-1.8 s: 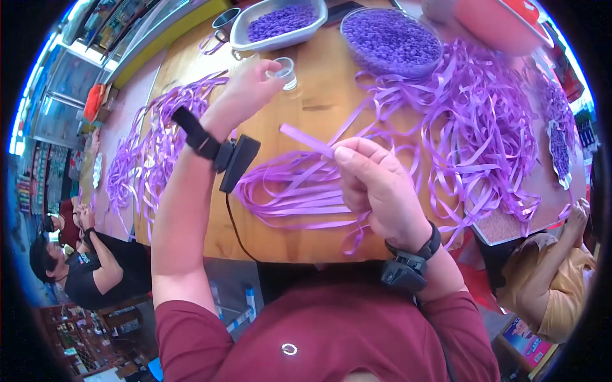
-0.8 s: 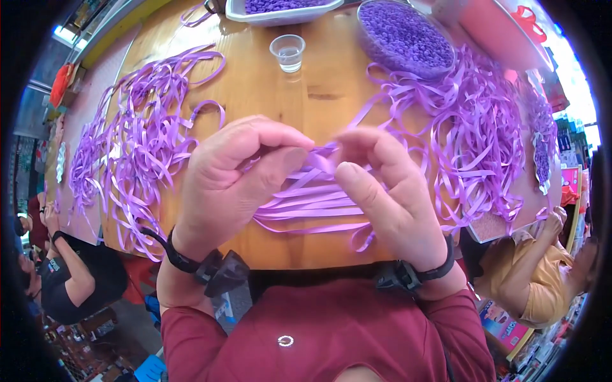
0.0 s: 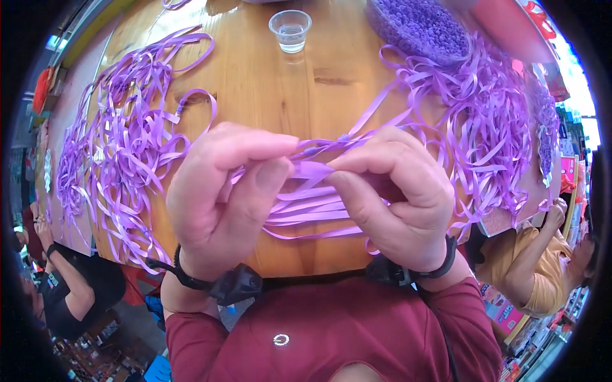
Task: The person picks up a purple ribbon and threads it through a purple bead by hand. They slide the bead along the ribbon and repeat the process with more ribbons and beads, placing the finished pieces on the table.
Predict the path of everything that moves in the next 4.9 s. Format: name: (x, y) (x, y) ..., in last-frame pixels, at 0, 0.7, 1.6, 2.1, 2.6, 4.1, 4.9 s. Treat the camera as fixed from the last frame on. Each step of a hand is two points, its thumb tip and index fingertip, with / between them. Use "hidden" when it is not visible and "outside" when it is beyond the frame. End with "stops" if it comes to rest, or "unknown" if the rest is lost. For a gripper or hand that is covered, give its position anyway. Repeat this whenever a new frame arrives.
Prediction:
purple ribbon with bead clasp: (316, 171) hidden hidden hidden (310, 174) (334, 172) (318, 159)
left hand: (269, 156)/(273, 133) (324, 170)/(331, 160) (320, 152)/(322, 151) (329, 157)/(344, 153) (294, 166)/(300, 169) (312, 172)/(323, 150) (283, 152)/(286, 147)
right hand: (338, 178)/(340, 167) (380, 143)/(369, 129) (395, 118)/(390, 102) (409, 120)/(399, 103) (323, 177)/(320, 168) (351, 168)/(348, 160) (343, 169)/(343, 158)

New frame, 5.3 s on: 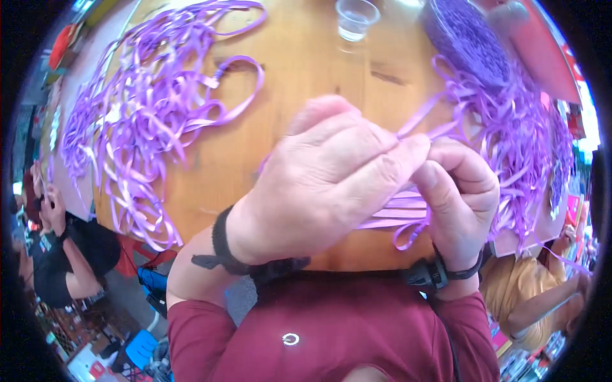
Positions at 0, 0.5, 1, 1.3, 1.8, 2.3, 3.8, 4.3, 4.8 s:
purple ribbon with bead clasp: (413, 158) (407, 254) (379, 348) (394, 360) (475, 324) (477, 321) (371, 340) (370, 331) (386, 335)
left hand: (385, 173)/(408, 146) (358, 247)/(373, 251) (367, 357)/(359, 341) (382, 359)/(374, 359) (421, 325)/(424, 317) (206, 341)/(210, 329) (359, 346)/(358, 334) (361, 336)/(365, 327) (371, 343)/(373, 334)
right hand: (420, 170)/(416, 158) (431, 261)/(428, 254) (402, 350)/(403, 345) (407, 363)/(412, 359) (568, 287)/(561, 295) (572, 258)/(572, 262) (382, 339)/(383, 338) (369, 339)/(368, 338) (391, 331)/(388, 340)

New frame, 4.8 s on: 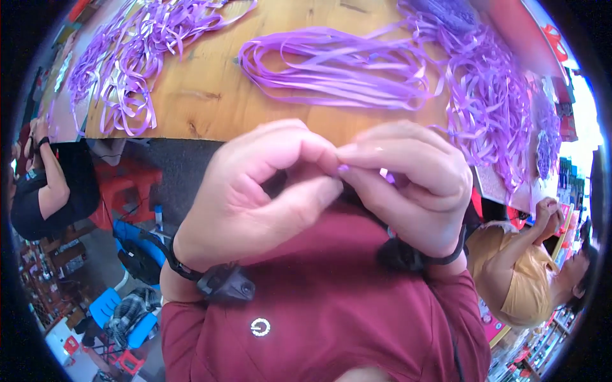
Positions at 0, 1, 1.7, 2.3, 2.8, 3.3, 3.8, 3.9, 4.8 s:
purple ribbon with bead clasp: (344, 169) (348, 163) (356, 172) (365, 213) (436, 185) (380, 174) (422, 159) (423, 158) (248, 134)
left hand: (325, 181)/(327, 171) (329, 166)/(334, 156) (338, 166)/(343, 162) (347, 228)/(340, 213) (378, 207)/(389, 202) (291, 200)/(298, 152) (312, 216)/(335, 152) (301, 212)/(330, 157) (84, 204)/(81, 182)
right hand: (352, 175)/(345, 158) (362, 162)/(366, 154) (367, 176)/(369, 164) (384, 218)/(387, 203) (575, 168)/(563, 156) (514, 120)/(526, 110) (332, 225)/(336, 214) (332, 215)/(335, 215) (529, 130)/(521, 114)

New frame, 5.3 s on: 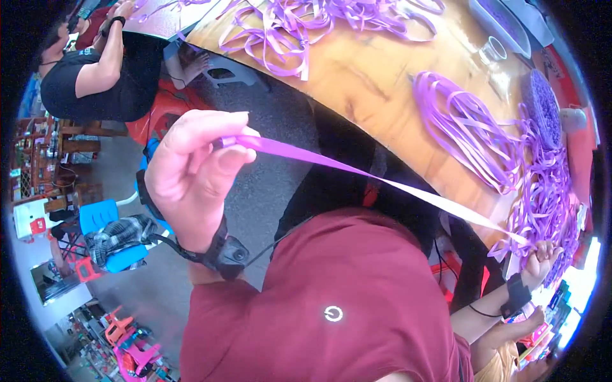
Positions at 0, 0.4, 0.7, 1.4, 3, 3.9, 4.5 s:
purple ribbon with bead clasp: (375, 178) (373, 173) (402, 173) (504, 213) (415, 189) (495, 226) (485, 232)
left hand: (242, 156)/(233, 119) (158, 135)/(181, 110) (164, 91)/(174, 92) (117, 103)/(119, 96) (128, 99)/(141, 86) (480, 230)/(486, 219) (476, 232)/(482, 221)
right hand: (558, 245)/(553, 250) (547, 239)/(546, 245) (546, 238)/(545, 236) (550, 246)/(554, 239) (553, 243)/(553, 236) (502, 245)/(502, 223) (494, 243)/(494, 225)

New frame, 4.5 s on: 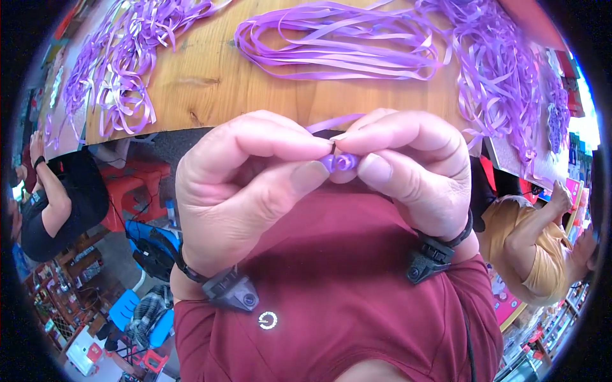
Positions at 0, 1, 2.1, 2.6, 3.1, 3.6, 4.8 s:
purple ribbon with bead clasp: (339, 160) (323, 156) (305, 170) (312, 170) (352, 160) (351, 132) (341, 146)
left hand: (319, 170)/(318, 149) (312, 175)/(309, 156) (299, 175)/(295, 158) (296, 176)/(288, 164) (322, 179)/(321, 167) (318, 162)/(308, 136) (319, 148)/(325, 144)
right hand: (377, 165)/(352, 140) (346, 169)/(343, 157) (326, 170)/(319, 153) (324, 172)/(323, 149) (336, 163)/(349, 173) (343, 112)/(346, 156) (395, 112)/(368, 164)

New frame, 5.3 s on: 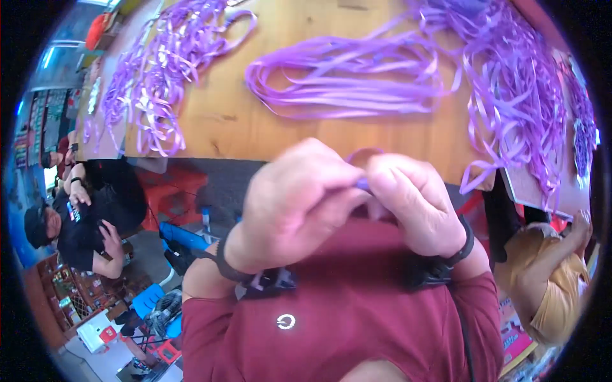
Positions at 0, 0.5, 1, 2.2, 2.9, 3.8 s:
purple ribbon with bead clasp: (363, 183) (358, 182) (309, 120) (329, 79) stops
purple ribbon with bead clasp: (244, 16) (244, 16) (244, 16) (239, 16) (205, 36) (222, 132)
left hand: (363, 199)/(354, 179) (352, 188)/(350, 169) (159, 119)/(173, 121) (220, 48)/(225, 50) (164, 13)/(175, 8) (117, 151)/(127, 149)
right hand: (383, 173)/(372, 210) (382, 173)/(371, 203) (457, 130)/(453, 139) (384, 47)/(371, 43) (351, 92)/(344, 92) (271, 163)/(259, 153)

